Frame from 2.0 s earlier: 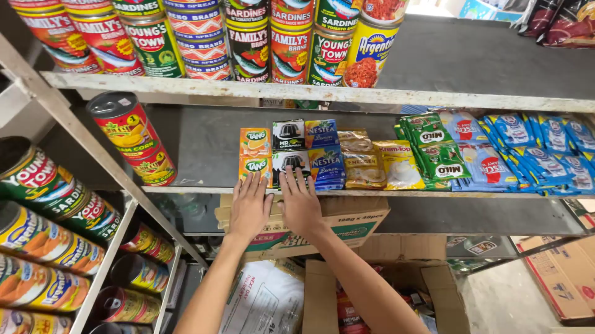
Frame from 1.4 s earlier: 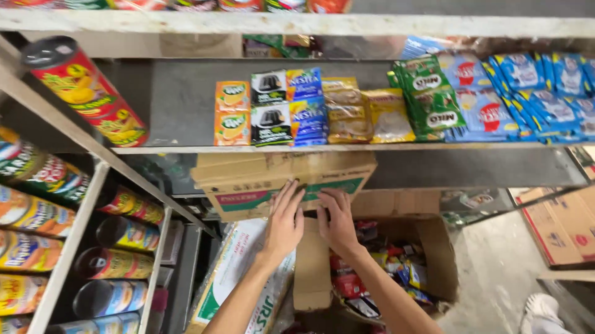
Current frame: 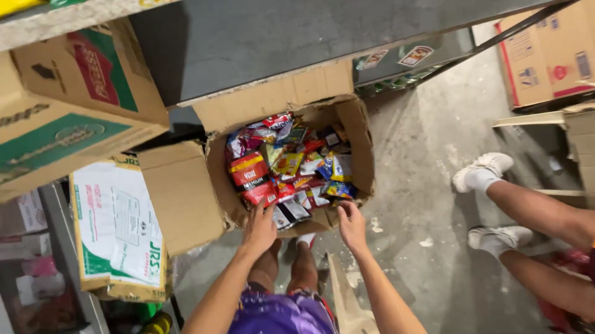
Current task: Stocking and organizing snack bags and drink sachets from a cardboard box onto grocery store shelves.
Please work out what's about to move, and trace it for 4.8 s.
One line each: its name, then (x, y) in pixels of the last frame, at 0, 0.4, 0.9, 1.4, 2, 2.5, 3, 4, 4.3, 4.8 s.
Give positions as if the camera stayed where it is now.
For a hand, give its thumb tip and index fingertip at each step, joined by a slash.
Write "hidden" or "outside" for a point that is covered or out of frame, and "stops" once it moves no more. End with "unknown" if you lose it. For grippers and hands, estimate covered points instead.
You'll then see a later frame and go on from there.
maroon Nova chip bag: hidden (296, 166) (296, 166) (296, 166) (296, 166) (296, 164) (299, 154) (280, 162) (273, 156) (256, 155)
maroon Nova chip bag: hidden hidden hidden hidden hidden hidden hidden (290, 171) (287, 175) (297, 184)
left hand: (272, 223)/(272, 201) (259, 208)/(254, 193) (259, 201)/(252, 190) (272, 202)/(271, 189) (283, 188)/(283, 177) (295, 204)/(293, 194) (296, 193)/(287, 169) (273, 169)/(264, 167) (264, 164)/(256, 162) (245, 161)/(231, 164)
right hand: (340, 207)/(342, 202) (313, 201)/(315, 198) (297, 202)/(299, 198) (300, 175)/(308, 170) (309, 190)/(313, 172) (307, 185)/(309, 180) (299, 188)/(299, 187) (300, 181)/(294, 185) (298, 173)/(294, 179) (311, 178)/(308, 169)

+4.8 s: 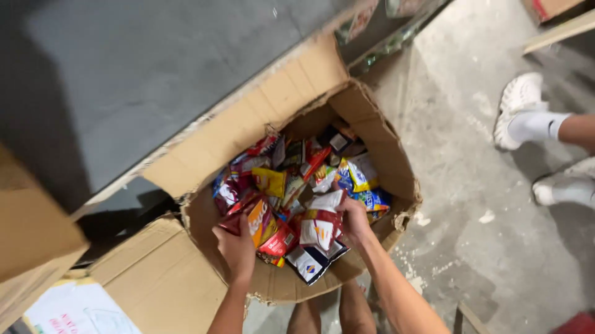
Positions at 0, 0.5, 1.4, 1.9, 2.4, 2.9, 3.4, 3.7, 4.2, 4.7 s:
maroon Nova chip bag: (253, 223) (240, 231) hidden hidden hidden hidden hidden hidden hidden hidden
maroon Nova chip bag: (322, 220) (273, 255) hidden hidden hidden hidden hidden hidden hidden hidden
left hand: (244, 216)/(228, 225) (266, 211)/(260, 206) outside unknown
right hand: (336, 205)/(328, 193) (284, 243)/(277, 187) unknown

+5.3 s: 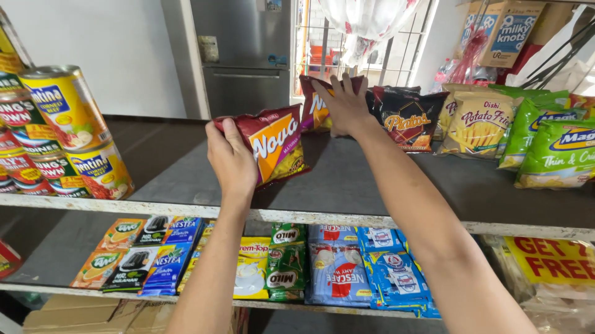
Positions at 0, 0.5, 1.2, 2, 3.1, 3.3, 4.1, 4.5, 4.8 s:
maroon Nova chip bag: (269, 147) (284, 150) (335, 148) (336, 108) (341, 120) (339, 131) hidden hidden hidden
maroon Nova chip bag: (325, 104) (333, 94) (333, 94) (333, 94) (333, 94) (333, 94) hidden hidden hidden
left hand: (227, 119)/(228, 123) (249, 121)/(247, 123) (300, 125)/(290, 120) (321, 118)/(311, 84) (326, 136)/(313, 94) (362, 180)/(354, 138) outside outside outside
right hand: (337, 137)/(315, 81) (340, 117)/(338, 86) (350, 153)/(362, 132) (364, 124)/(369, 92) (387, 156)/(382, 132) (398, 191)/(394, 177) outside outside outside

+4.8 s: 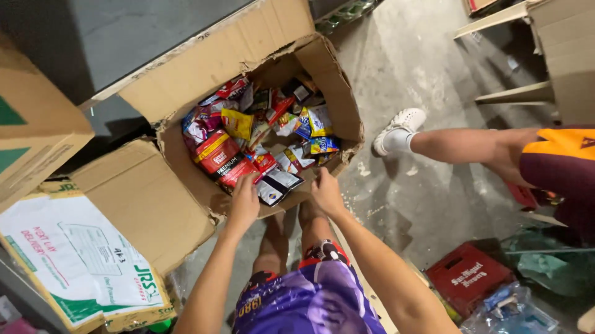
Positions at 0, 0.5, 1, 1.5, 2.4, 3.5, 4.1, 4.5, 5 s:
cream Oishi Cracklings bag: hidden hidden hidden hidden (236, 124) (238, 110) (228, 137) (233, 167) (239, 143)
cream Oishi Cracklings bag: hidden hidden hidden hidden (255, 129) (257, 135) (262, 140) (265, 139) (248, 91)
small yellow sachet: (237, 123) (237, 123) (237, 123) (236, 121) (288, 71) stops
red Great Taste coffee pack: (224, 160) (224, 160) (224, 160) (226, 154) (237, 163) (238, 167) (238, 167) hidden hidden
left hand: (253, 187)/(256, 171) (259, 191)/(264, 176) (249, 182)/(253, 167) (235, 164)/(239, 150) (231, 145)/(234, 133) (237, 119)/(229, 110) (214, 123)/(213, 122) (235, 134)/(240, 141) (211, 108)/(231, 112)
right hand: (314, 178)/(317, 170) (294, 179)/(296, 174) (276, 176)/(279, 170) (240, 131)/(243, 121) (239, 144)/(237, 132) (258, 139)/(261, 148) (270, 147)/(275, 149) (269, 131)/(280, 129) (279, 95)/(264, 87)

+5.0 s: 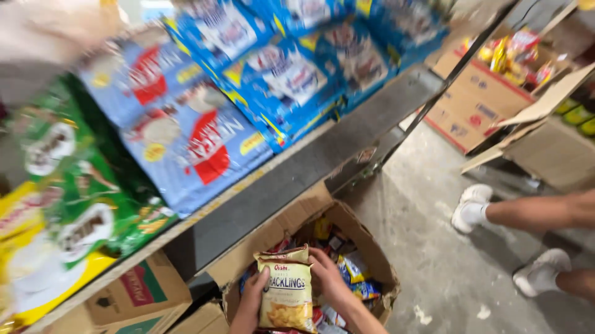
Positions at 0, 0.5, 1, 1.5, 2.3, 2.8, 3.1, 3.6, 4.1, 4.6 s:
cream Oishi Cracklings bag: (285, 295) (311, 283) (302, 279) (270, 313) outside hidden hidden hidden hidden hidden
cream Oishi Cracklings bag: (290, 255) (312, 255) (347, 288) (341, 282) (315, 256) hidden hidden hidden hidden hidden
left hand: (266, 269)/(280, 271) (283, 263)/(296, 258) (262, 259)/(286, 254) (250, 295)/(233, 275) outside unknown
right hand: (310, 256)/(300, 251) (314, 271)/(310, 256) (354, 278)/(352, 259) (342, 265)/(333, 235) (294, 232)/(270, 154) unknown

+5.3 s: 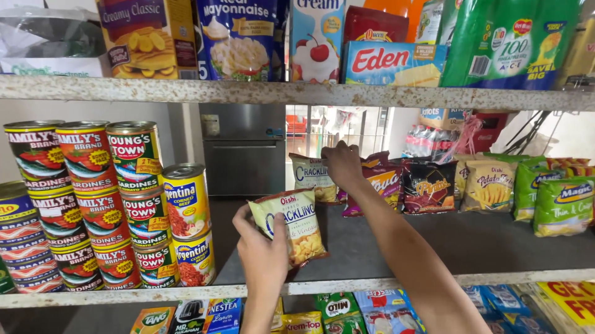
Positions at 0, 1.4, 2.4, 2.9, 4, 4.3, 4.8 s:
cream Oishi Cracklings bag: (291, 229) (292, 231) (320, 237) (327, 204) (314, 182) stops
cream Oishi Cracklings bag: (315, 178) (307, 175) (315, 165) stops
left hand: (278, 215)/(250, 207) (280, 219)/(252, 209) (299, 228)/(271, 195) (326, 237)/(301, 193) (307, 222)/(302, 195) (308, 225)/(304, 197) (307, 224)/(303, 199)
right hand: (325, 162)/(326, 161) (307, 189)/(296, 163) (328, 243)/(336, 203) (338, 208)/(344, 190) (330, 209)/(328, 180) (332, 218)/(331, 182) (333, 225)/(330, 188)

